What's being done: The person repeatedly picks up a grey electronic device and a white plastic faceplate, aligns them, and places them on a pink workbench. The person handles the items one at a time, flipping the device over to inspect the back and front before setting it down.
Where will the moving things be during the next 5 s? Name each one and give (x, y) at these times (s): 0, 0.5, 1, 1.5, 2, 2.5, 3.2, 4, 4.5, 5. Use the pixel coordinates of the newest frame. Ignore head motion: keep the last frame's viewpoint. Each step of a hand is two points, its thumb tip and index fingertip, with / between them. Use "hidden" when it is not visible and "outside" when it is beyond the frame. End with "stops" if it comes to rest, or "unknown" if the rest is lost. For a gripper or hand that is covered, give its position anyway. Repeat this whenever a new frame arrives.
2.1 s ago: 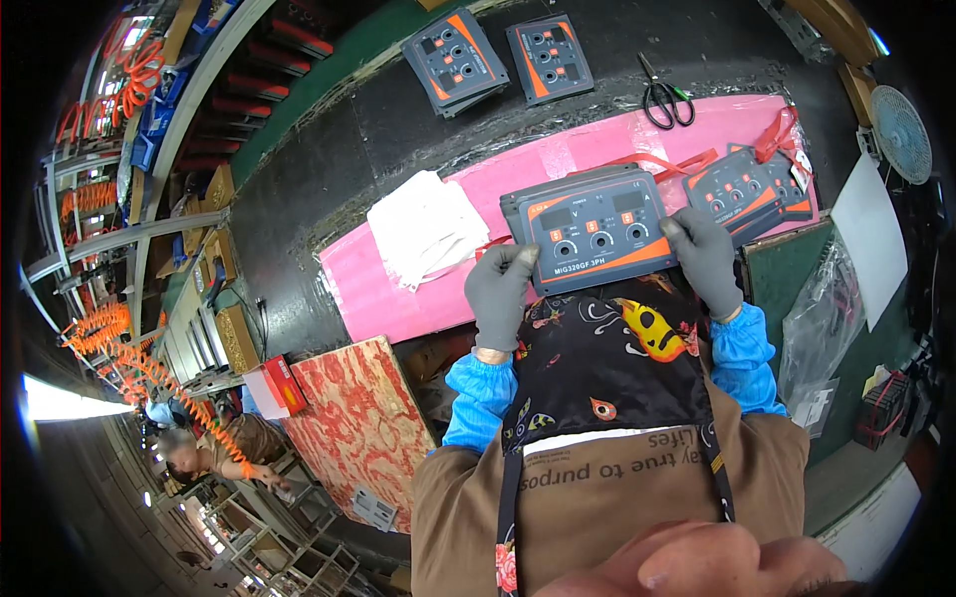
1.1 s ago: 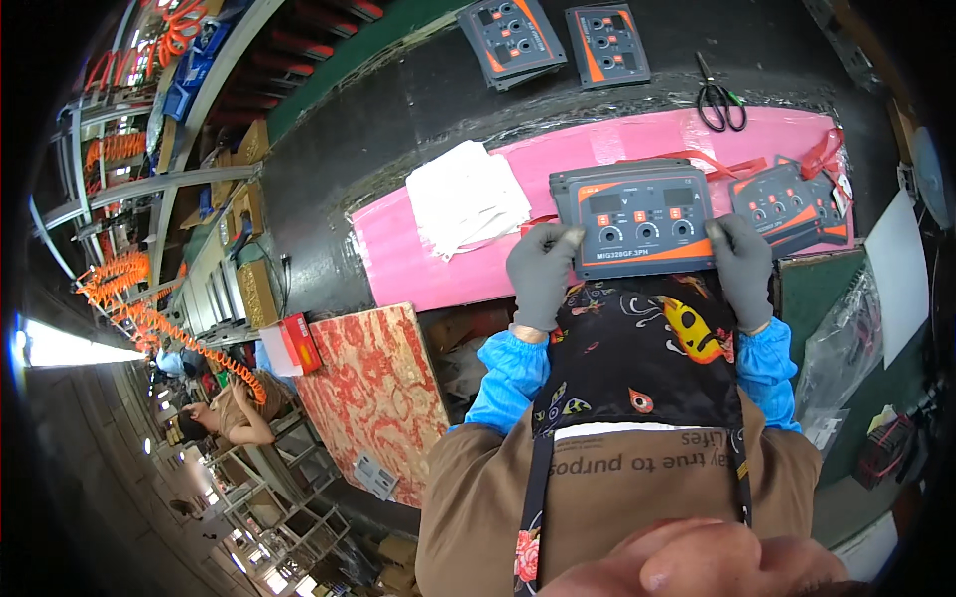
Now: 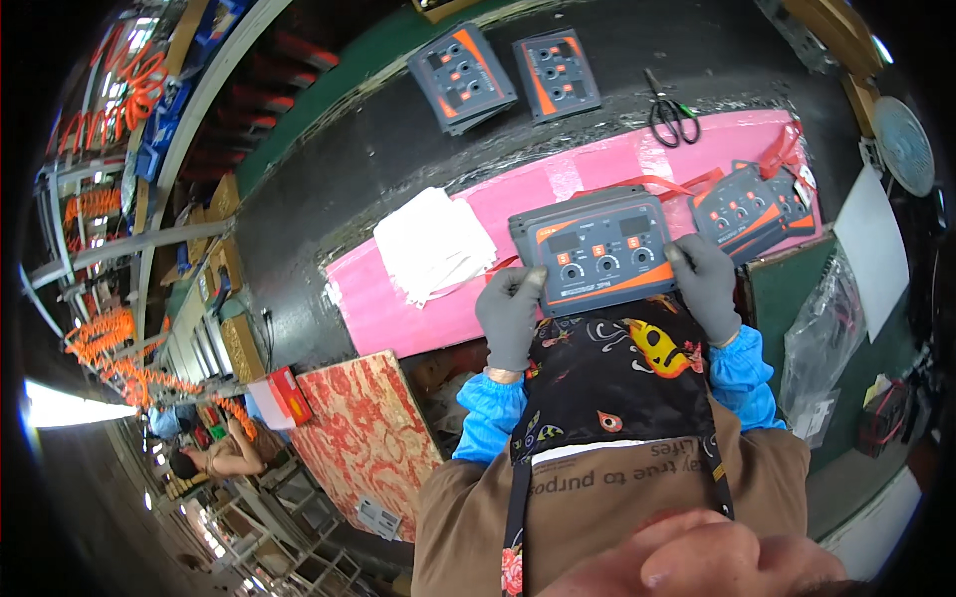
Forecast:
grey and orange faceplate sticker: (602, 257) (606, 250) (597, 245) (578, 231) (576, 231) (535, 246) (557, 71) stops
grey metal panel: (592, 249) (592, 249) (592, 249) (592, 241) (585, 235) (543, 248) (557, 71) stops
grey and orange faceplate sticker: (735, 206) (735, 206) (735, 206) (735, 206) (735, 206) (735, 206) (739, 208) (781, 211) (628, 166) (612, 167)
left hand: (540, 272)/(536, 278) (541, 269)/(537, 276) (539, 272)/(527, 278) (554, 269)/(558, 235) (554, 300)/(584, 260) (525, 273)/(510, 252) (536, 210)/(532, 206) (499, 205)/(478, 189) (590, 177)/(614, 166) (652, 211)/(643, 182)
right hand: (672, 250)/(678, 251) (673, 249)/(681, 252) (665, 261)/(670, 258) (636, 276)/(631, 231) (628, 282)/(611, 261) (633, 270)/(626, 228) (690, 243)/(712, 206) (798, 212)/(817, 192) (670, 251)/(662, 222) (651, 227)/(649, 167)

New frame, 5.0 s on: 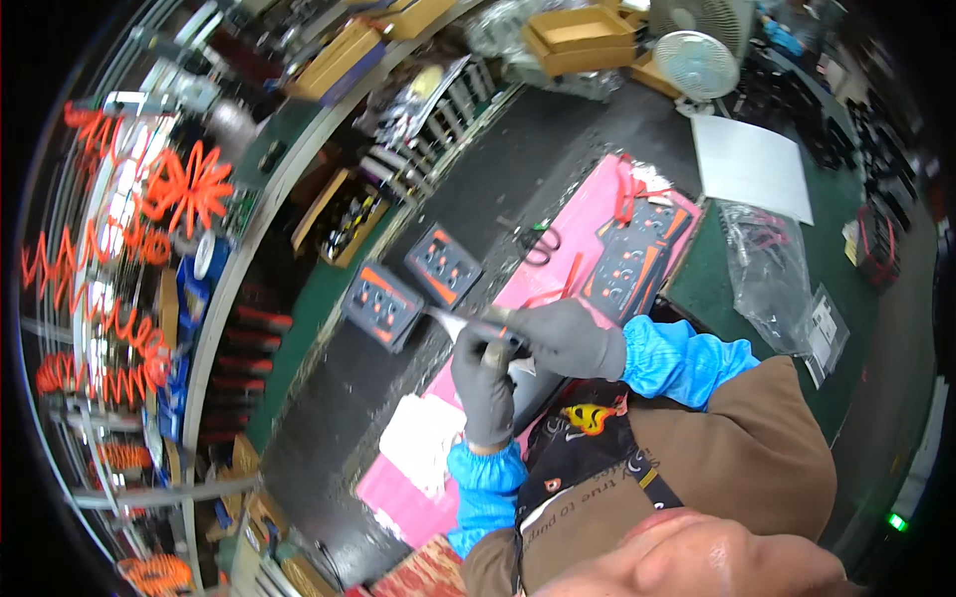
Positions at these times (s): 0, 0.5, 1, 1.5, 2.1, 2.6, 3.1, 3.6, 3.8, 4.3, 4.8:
grey and orange faceplate sticker: (475, 324) (470, 323) (473, 319) (473, 317) (488, 333) (509, 274) (543, 251) (432, 352) (454, 330) (513, 375) (517, 376)
white backing sheet: hidden (474, 314) (477, 310) (477, 308) (464, 345) (440, 352) (423, 429) stops
left hand: (498, 336)/(499, 319) (493, 328)/(505, 326) (484, 330)/(505, 325) (488, 335)/(507, 333) (497, 337)/(497, 344) (388, 413)/(407, 401) (414, 466)/(413, 477) (443, 343)/(444, 354) (445, 369)/(445, 375) (480, 419)/(485, 426) (484, 416)/(491, 422)
right hand: (522, 342)/(487, 311) (520, 341)/(493, 309) (531, 330)/(495, 305) (534, 334)/(492, 305) (507, 344)/(489, 323) (564, 226)/(552, 246) (600, 211)/(586, 220) (495, 373)/(472, 372) (524, 313)/(515, 287) (565, 333)/(569, 331) (563, 339)/(572, 334)

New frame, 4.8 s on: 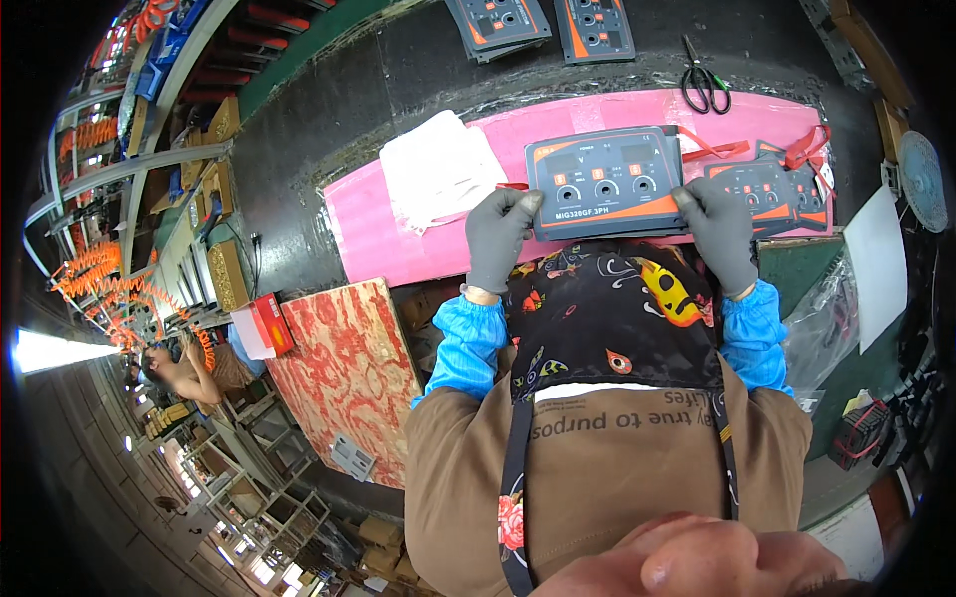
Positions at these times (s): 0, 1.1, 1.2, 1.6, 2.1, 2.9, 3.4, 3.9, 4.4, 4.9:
grey and orange faceplate sticker: (603, 182) (604, 184) (605, 184) (603, 184) (604, 182) (605, 182) (604, 174) (607, 170) (611, 179) (630, 19)
grey metal panel: (608, 187) (608, 187) (608, 187) (608, 187) (608, 187) (608, 187) (603, 174) (606, 168) (609, 177) (628, 23)
left hand: (537, 194)/(534, 205) (538, 198)/(534, 210) (540, 198)/(535, 211) (540, 199)/(536, 211) (538, 198)/(533, 210) (536, 208)/(507, 204) (603, 249)/(611, 184) (608, 243)/(625, 204) (590, 214)/(609, 177) (559, 59)/(564, 61)
right hand: (681, 193)/(689, 198) (680, 196)/(689, 203) (680, 196)/(689, 204) (680, 195)/(689, 201) (679, 195)/(688, 201) (681, 200)/(689, 185) (674, 150)/(676, 116) (676, 137)/(675, 116) (688, 144)/(672, 128) (670, 53)/(657, 43)

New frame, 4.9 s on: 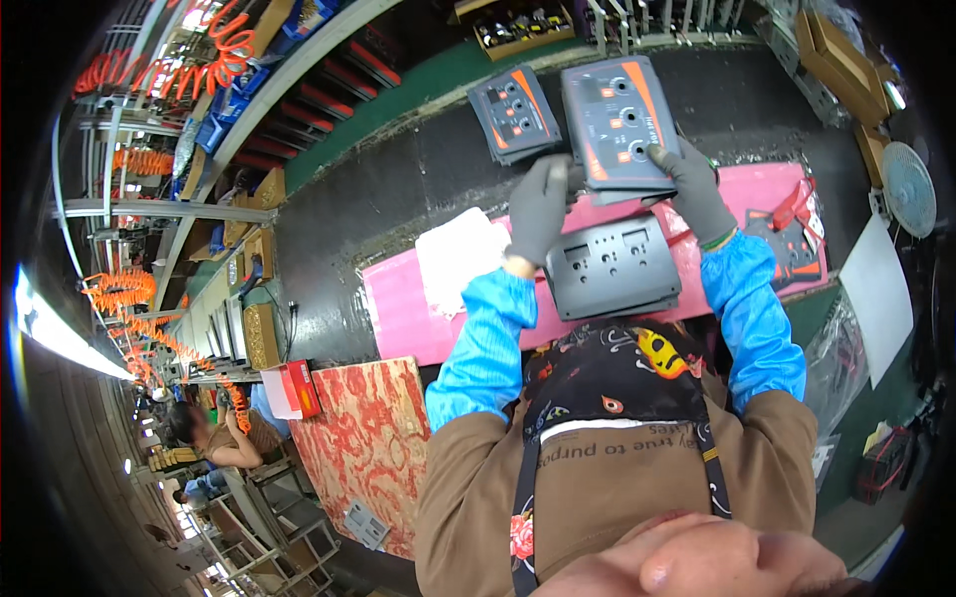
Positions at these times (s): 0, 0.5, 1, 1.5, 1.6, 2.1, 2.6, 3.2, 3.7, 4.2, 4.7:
grey and orange faceplate sticker: (618, 124) (602, 115) stops
grey metal panel: (618, 127) (602, 115) stops
grey and orange faceplate sticker: (777, 251) (777, 251) (777, 251) (748, 263) (745, 264) (754, 255) (671, 223) (617, 166) (564, 179) (555, 193) (558, 197)
white backing sheet: hidden hidden hidden hidden hidden hidden (664, 232) (591, 202) (533, 221) (520, 242) (524, 243)
left hand: (565, 165)/(570, 165) (622, 255)/(608, 224) (622, 257)/(605, 221) (613, 248)/(597, 209) (611, 248)/(597, 208) (610, 243)/(596, 209) (634, 210)/(612, 168) (567, 194)/(553, 174) (602, 199)/(604, 198) (587, 197)/(599, 200) (600, 207)/(607, 205)
right hand: (653, 149)/(645, 139) (617, 132)/(623, 129) (892, 322)/(889, 293) (699, 287)/(733, 257) (692, 281)/(727, 258) (755, 254)/(763, 240) (754, 202)/(756, 181) (678, 161)/(672, 137) (639, 188)/(625, 154) (614, 209)/(609, 168) (617, 213)/(614, 175)

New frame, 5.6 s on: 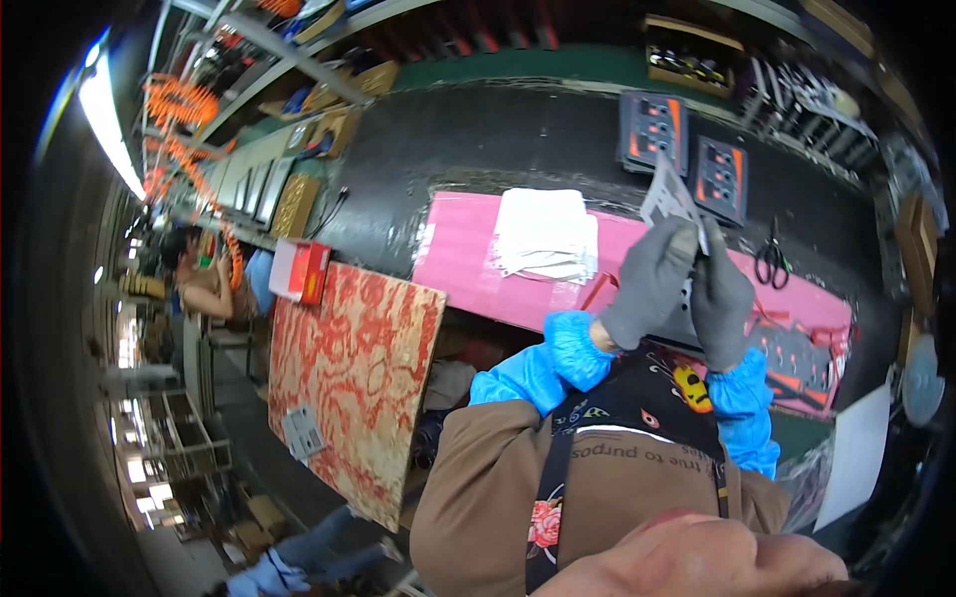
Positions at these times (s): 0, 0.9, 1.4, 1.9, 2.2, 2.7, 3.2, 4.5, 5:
grey and orange faceplate sticker: (675, 201) (705, 247) (753, 235) (772, 235) (730, 223) (732, 224) (694, 286) (680, 306) (681, 306)
white backing sheet: (669, 199) (669, 240) (596, 210) (549, 228) stops
left hand: (690, 235)/(693, 237) (659, 221)/(664, 241) (550, 224)/(544, 236) (538, 176)/(512, 186) (744, 215)/(724, 210) (701, 229)/(695, 227) (634, 275)/(628, 285) (631, 293)/(621, 300) (632, 295)/(622, 302)
right hand: (702, 260)/(709, 218) (743, 243)/(715, 237) (801, 275)/(792, 267) (818, 284)/(816, 268) (729, 250)/(743, 232) (784, 275)/(801, 265) (752, 314)/(743, 317) (733, 330)/(732, 333) (732, 330)/(731, 335)

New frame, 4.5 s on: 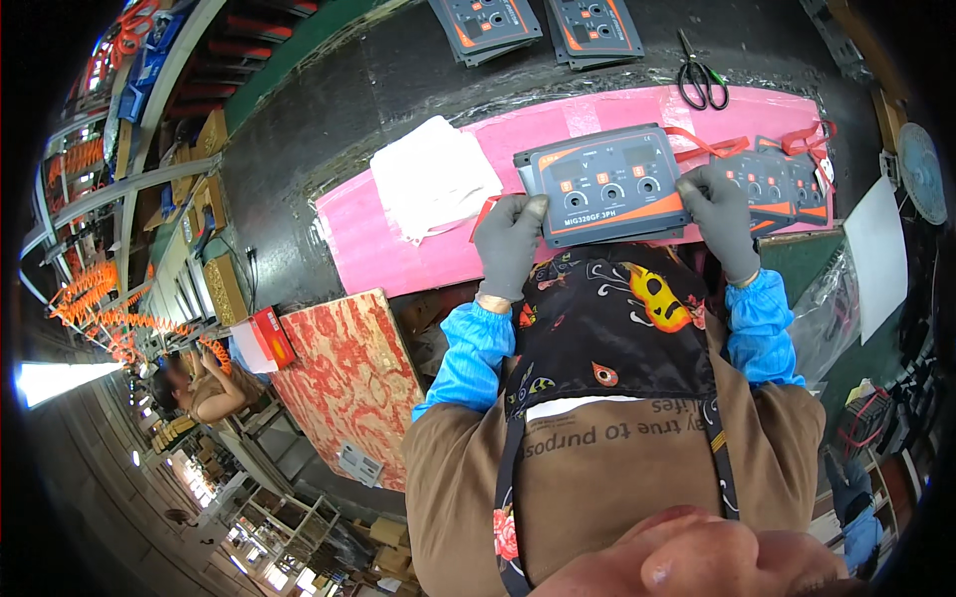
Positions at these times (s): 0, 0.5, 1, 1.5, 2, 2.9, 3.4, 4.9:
grey and orange faceplate sticker: (608, 185) (608, 183) (607, 183) (609, 183) (608, 182) (607, 185) (609, 202) (615, 16)
grey metal panel: (600, 187) (600, 187) (600, 187) (600, 187) (600, 187) (605, 184) (604, 201) (614, 19)
left hand: (542, 200)/(538, 210) (544, 202)/(540, 211) (543, 201)/(539, 212) (543, 201)/(539, 211) (542, 202)/(540, 212) (615, 215)/(609, 158) (567, 250)/(585, 215) (564, 131)/(551, 113)
right hand: (685, 185)/(685, 187) (684, 185)/(685, 190) (686, 184)/(686, 191) (687, 185)/(687, 190) (687, 188)/(686, 191) (625, 215)/(611, 166) (657, 234)/(645, 200) (722, 189)/(726, 170)

